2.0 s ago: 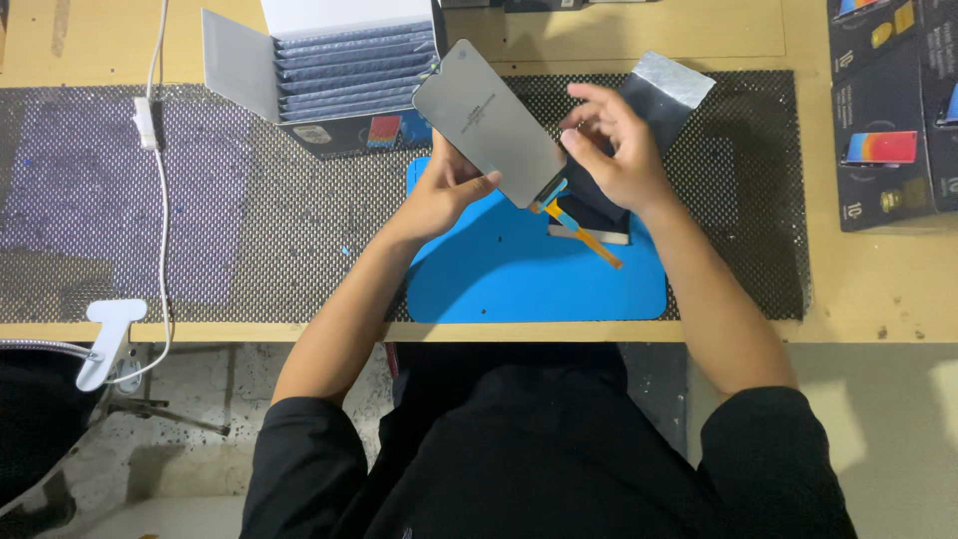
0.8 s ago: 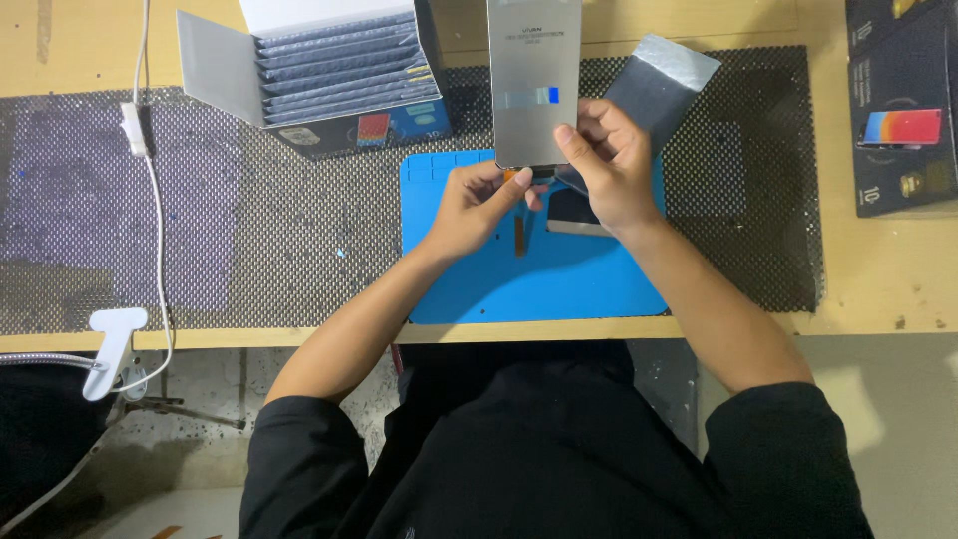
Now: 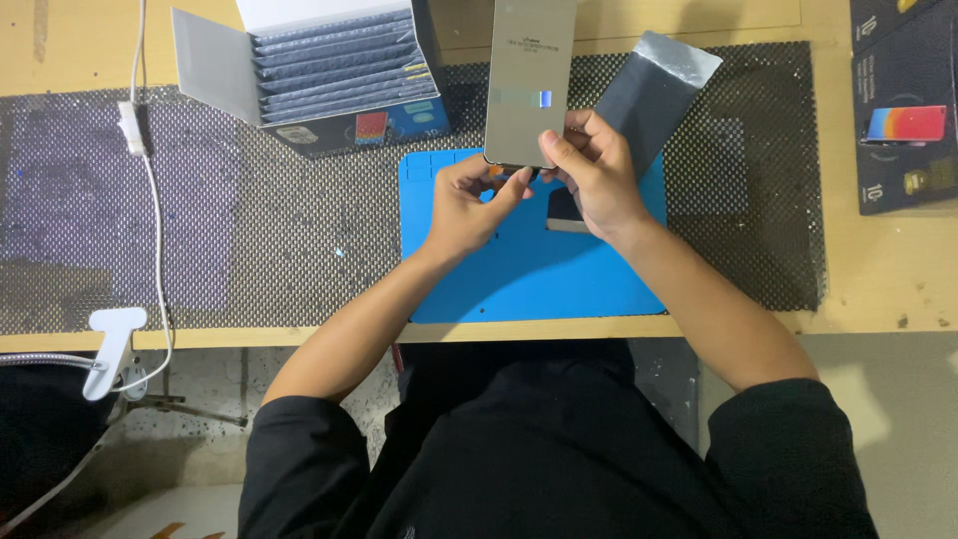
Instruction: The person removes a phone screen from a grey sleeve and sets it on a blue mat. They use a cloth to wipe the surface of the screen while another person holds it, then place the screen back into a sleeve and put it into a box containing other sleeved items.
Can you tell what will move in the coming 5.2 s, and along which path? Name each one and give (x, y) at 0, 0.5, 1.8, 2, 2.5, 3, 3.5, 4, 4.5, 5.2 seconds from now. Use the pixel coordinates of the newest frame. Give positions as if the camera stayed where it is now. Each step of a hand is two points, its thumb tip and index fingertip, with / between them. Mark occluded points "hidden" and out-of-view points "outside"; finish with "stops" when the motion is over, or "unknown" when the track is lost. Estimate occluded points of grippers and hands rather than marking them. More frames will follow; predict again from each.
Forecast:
phone screen with orange flex cable: (530, 78) (538, 82) (586, 56) (574, 60) (525, 144) (502, 154) (502, 85) (551, 116) (485, 78) (484, 81)
clear protective film with gold label: hidden hidden hidden hidden hidden hidden (505, 85) (555, 113) (552, 165) (576, 164)
left hand: (537, 174)/(533, 166) (534, 167)/(532, 174) (539, 214)/(544, 193) (547, 215)/(540, 177) (528, 185)/(507, 153) (472, 170)/(474, 158) (433, 121)/(436, 128) (539, 182)/(528, 141) (512, 155)/(476, 125) (519, 178)/(479, 136)
right hand: (546, 135)/(547, 126) (552, 132)/(554, 121) (608, 86)/(611, 78) (589, 95)/(598, 89) (552, 165)/(537, 157) (560, 156)/(524, 151) (579, 102)/(578, 98) (574, 104)/(571, 115) (622, 158)/(614, 162) (666, 111)/(664, 104)

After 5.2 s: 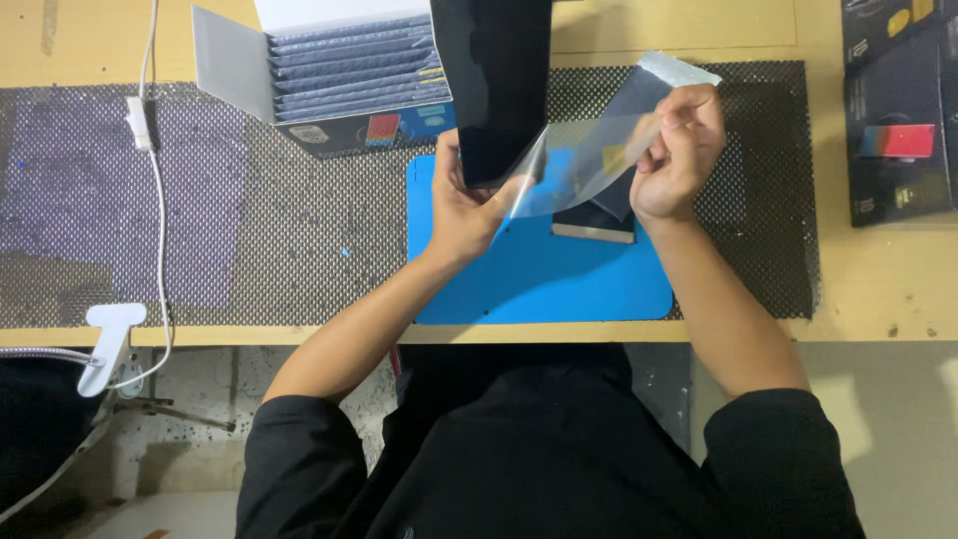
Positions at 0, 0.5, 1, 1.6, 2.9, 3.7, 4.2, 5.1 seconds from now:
phone screen with orange flex cable: (495, 87) (495, 81) (480, 75) (558, 143) (549, 121) (562, 112) (524, 189) (500, 239)
black squeegee with white felt edge: (591, 223) (591, 223) (591, 223) (591, 223) (591, 223) (591, 223) (591, 223) (617, 218)
clear protective film with gold label: (581, 171) (571, 170) (501, 208) (568, 135) (568, 121) (567, 110) (524, 189) (502, 239)
left hand: (527, 182)/(488, 140) (520, 177)/(484, 139) (506, 164)/(467, 123) (514, 170)/(526, 158) (491, 139)/(511, 157) (512, 166)/(526, 156) (476, 128)/(480, 178) (508, 176)/(506, 172)
right hand: (669, 121)/(667, 115) (648, 128)/(647, 128) (517, 259)/(515, 255) (643, 92)/(644, 101) (658, 100)/(657, 105) (616, 104)/(601, 110) (556, 160)/(560, 174) (601, 232)/(637, 176)

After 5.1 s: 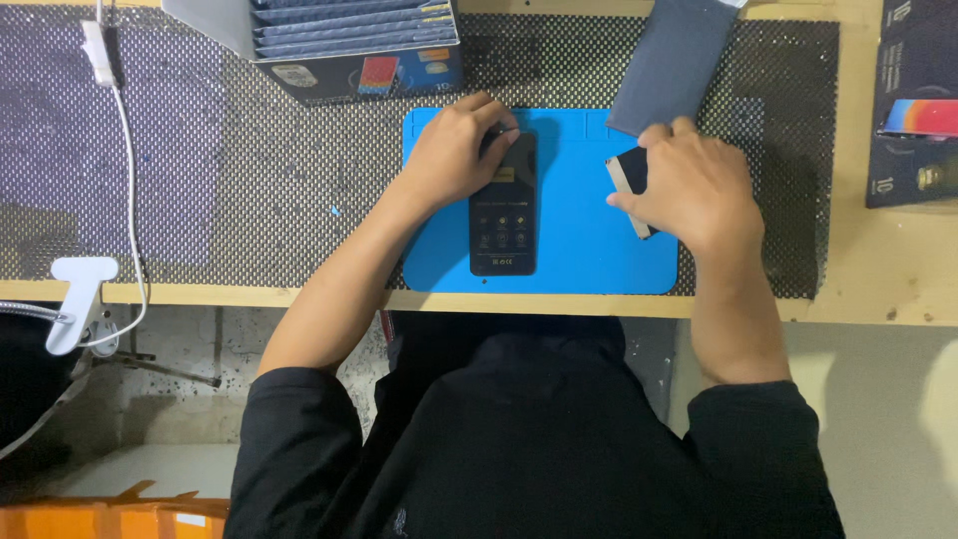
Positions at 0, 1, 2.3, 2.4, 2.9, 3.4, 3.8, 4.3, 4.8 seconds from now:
phone screen with orange flex cable: (503, 202) (501, 211) (489, 229) (489, 229) (489, 229) (489, 229) (497, 202) (506, 198) (508, 205)
black squeegee with white felt edge: (633, 186) (500, 273) (494, 279) (495, 279) (491, 279) (476, 201) (468, 227) (456, 263) (581, 200)
left hand: (513, 134)/(511, 128) (527, 135)/(517, 133) (527, 114)/(528, 137) (529, 112)/(528, 133) (524, 113)/(528, 140) (579, 96)/(561, 70) (517, 106)/(497, 113) (511, 105)/(495, 114) (501, 140)/(460, 167)
right hand: (608, 199)/(649, 140) (526, 272)/(494, 267) (534, 284)/(497, 272) (534, 283)/(497, 271) (534, 288)/(495, 272) (530, 209)/(487, 185) (538, 125)/(523, 122) (521, 255)/(463, 236) (544, 142)/(561, 146)

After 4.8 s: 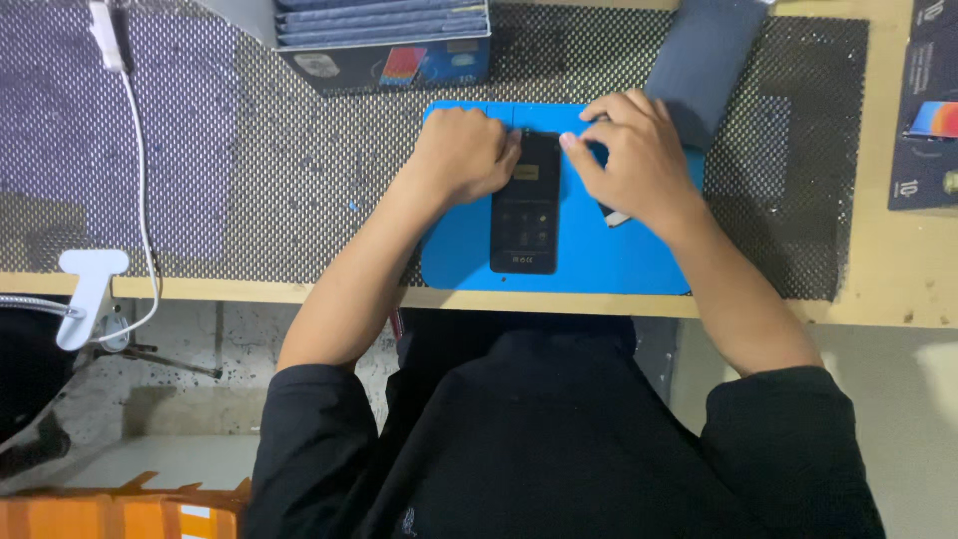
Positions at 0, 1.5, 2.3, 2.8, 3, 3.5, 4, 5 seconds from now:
phone screen with orange flex cable: (525, 202) (609, 43) (625, 37) (618, 35) (631, 31) (728, 8) (687, 24) (530, 98)
black squeegee with white felt edge: (611, 202) (700, 186) stops
left hand: (519, 136)/(476, 163) (598, 153)/(593, 135) (577, 143)/(603, 156) (604, 154)/(599, 138) (590, 142)/(591, 151) (595, 169)/(608, 122) (604, 220)/(615, 195) (575, 131)/(503, 46)
right hand: (566, 139)/(581, 142) (615, 103)/(599, 103) (632, 91)/(607, 78) (612, 93)/(598, 101) (625, 84)/(608, 90) (732, 40)/(717, 63) (691, 51)/(679, 77) (569, 146)/(560, 148)

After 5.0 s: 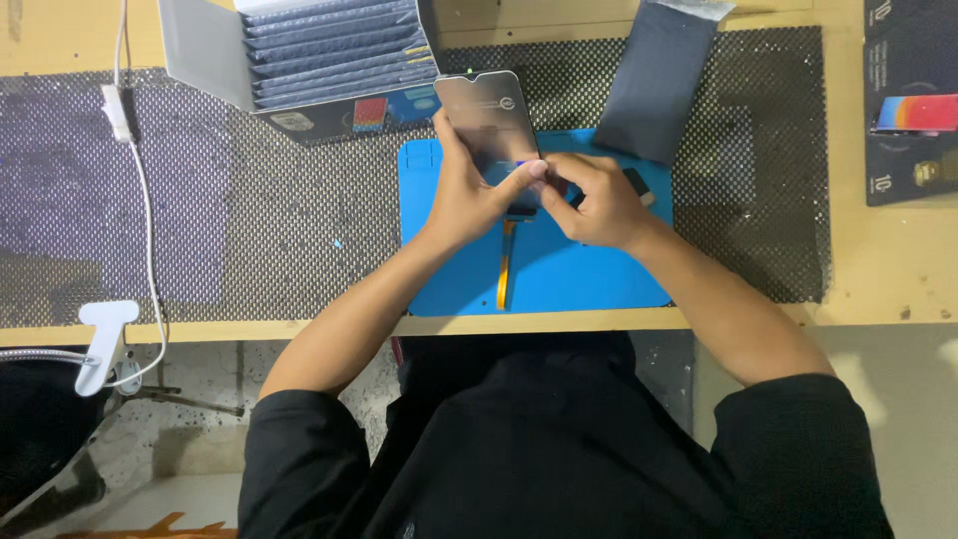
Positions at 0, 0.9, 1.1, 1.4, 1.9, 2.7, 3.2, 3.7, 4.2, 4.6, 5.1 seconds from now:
phone screen with orange flex cable: (493, 138) (522, 114) (512, 105) (503, 106) (504, 100) (517, 100) (513, 107) (505, 114) (559, 223) (558, 163) (514, 127)
grey padded sleeve: (657, 82) (657, 82) (657, 82) (657, 82) (657, 82) (657, 82) (657, 82) (657, 82) (657, 82) (657, 82) (677, 67)
left hand: (541, 163)/(468, 93) (528, 169)/(510, 104) (532, 170)/(508, 99) (520, 156)/(487, 89) (514, 147)/(476, 75) (525, 148)/(494, 61) (524, 151)/(501, 87) (530, 152)/(486, 109) (552, 246)/(568, 202) (503, 138)/(570, 154) (504, 129)/(515, 119)
right hand: (536, 177)/(528, 179) (555, 143)/(549, 139) (546, 156)/(543, 158) (526, 195)/(517, 180) (549, 178)/(563, 83) (547, 177)/(564, 171) (543, 182)/(561, 178) (526, 202)/(548, 191) (570, 191)/(545, 143) (578, 125)/(581, 108) (584, 131)/(598, 105)

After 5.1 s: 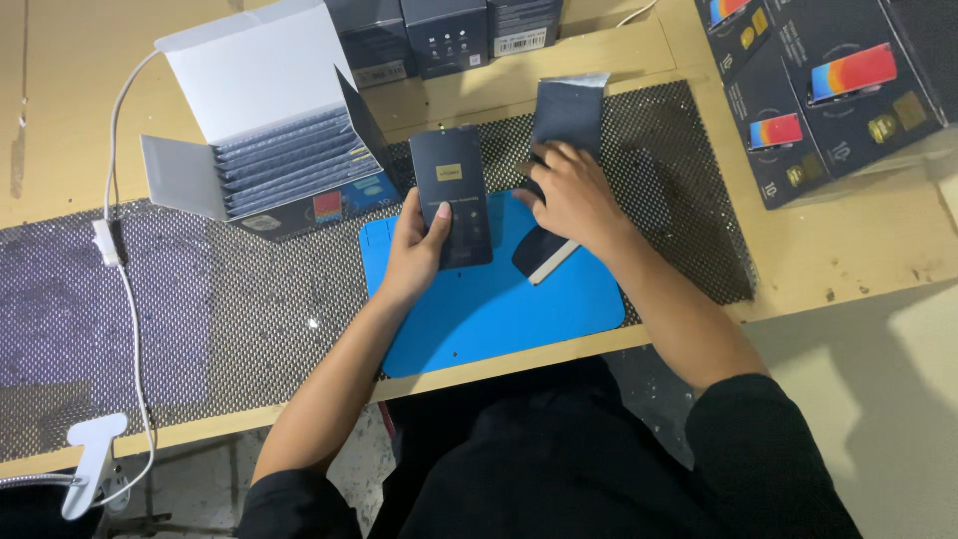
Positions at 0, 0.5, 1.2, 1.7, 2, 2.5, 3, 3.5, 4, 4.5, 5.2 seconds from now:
phone screen with orange flex cable: (452, 198) (414, 186) (553, 163) (556, 177) (539, 193) (525, 160) (531, 153) (527, 158) (522, 164) (535, 153) (561, 139)
grey padded sleeve: (567, 132) (503, 212) (502, 202) (475, 248) (480, 263) (459, 277) (451, 288) (451, 288) (450, 283) (450, 252) (451, 250)
left hand: (443, 201)/(452, 191) (406, 191)/(409, 172) (510, 279)/(512, 240) (487, 268)/(457, 282) (496, 248)/(483, 220) (484, 286)/(471, 197) (472, 254)/(461, 196) (504, 268)/(467, 200) (507, 264)/(451, 196) (490, 253)/(456, 194) (486, 255)/(454, 182)
right hand: (514, 191)/(522, 169) (502, 198)/(486, 191) (582, 125)/(590, 95) (577, 134)/(578, 107) (552, 150)/(552, 127) (566, 133)/(574, 115) (573, 131)/(586, 117) (563, 137)/(576, 121) (552, 141)/(565, 122) (571, 131)/(585, 109) (604, 114)/(624, 91)

